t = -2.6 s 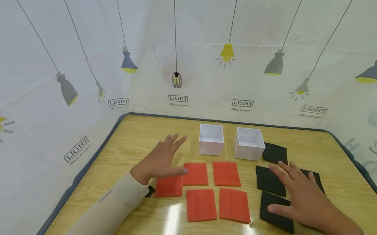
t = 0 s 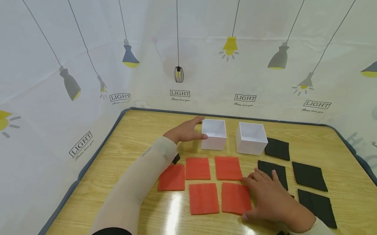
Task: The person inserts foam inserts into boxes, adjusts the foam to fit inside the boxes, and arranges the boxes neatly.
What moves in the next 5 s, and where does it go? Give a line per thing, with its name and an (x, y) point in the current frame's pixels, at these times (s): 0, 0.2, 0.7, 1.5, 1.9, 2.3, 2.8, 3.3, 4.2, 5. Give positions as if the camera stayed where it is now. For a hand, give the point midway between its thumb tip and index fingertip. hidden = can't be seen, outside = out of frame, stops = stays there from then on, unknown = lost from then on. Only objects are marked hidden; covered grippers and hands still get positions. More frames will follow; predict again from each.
red foam square: (236, 198) (236, 198) (236, 198) (236, 198) (237, 197) (236, 194) (236, 187) (237, 182) (237, 170) (237, 157)
right hand: (237, 195) (237, 196) (238, 197) (239, 196) (239, 193) (239, 187) (238, 181) (241, 175) (242, 165) (240, 153)

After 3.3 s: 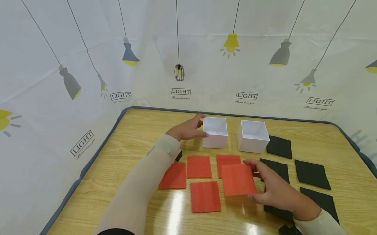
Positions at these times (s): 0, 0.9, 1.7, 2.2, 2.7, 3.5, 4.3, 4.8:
red foam square: (239, 180) (238, 168) (238, 156) (238, 149) (237, 142) (234, 131) (230, 125) (224, 123)
right hand: (242, 174) (243, 164) (241, 152) (241, 146) (241, 140) (238, 129) (233, 123) (228, 122)

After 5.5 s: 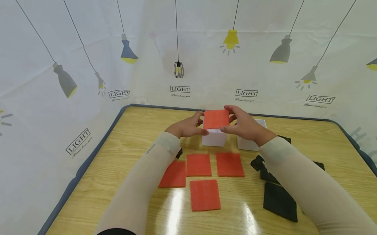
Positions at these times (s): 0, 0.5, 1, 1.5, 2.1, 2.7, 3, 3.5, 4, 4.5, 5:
right hand: (221, 117) (219, 117) (219, 119) (221, 120) (220, 122) (218, 131) (216, 133) (216, 133) (216, 133) (219, 136) (216, 139)

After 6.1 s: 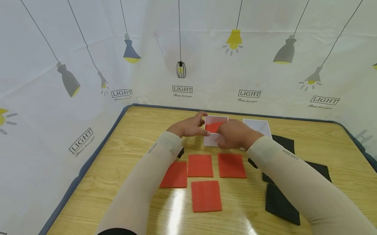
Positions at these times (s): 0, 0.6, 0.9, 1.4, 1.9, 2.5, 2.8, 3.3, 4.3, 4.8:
right hand: (217, 139) (214, 138) (212, 134) (218, 132) (221, 144) (218, 169) (216, 182) (213, 191) stops

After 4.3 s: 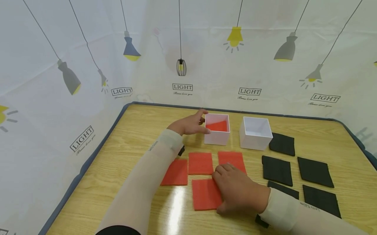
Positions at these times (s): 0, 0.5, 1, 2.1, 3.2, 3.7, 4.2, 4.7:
red foam square: (207, 194) (209, 194) (209, 192) (213, 170) (218, 147) (219, 139) (220, 132) (220, 127)
right hand: (212, 189) (214, 188) (214, 183) (221, 163) (226, 143) (226, 137) (227, 130) (227, 126)

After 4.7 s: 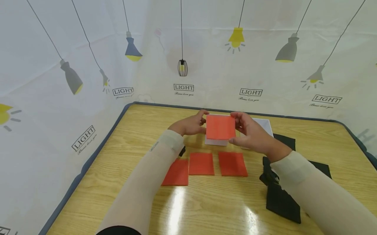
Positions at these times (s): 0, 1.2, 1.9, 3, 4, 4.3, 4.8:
red foam square: (221, 128) (220, 120) (218, 119) (218, 121) (217, 121) (216, 122) (214, 123)
right hand: (228, 126) (226, 117) (224, 117) (224, 120) (217, 130) (216, 130) (214, 130)

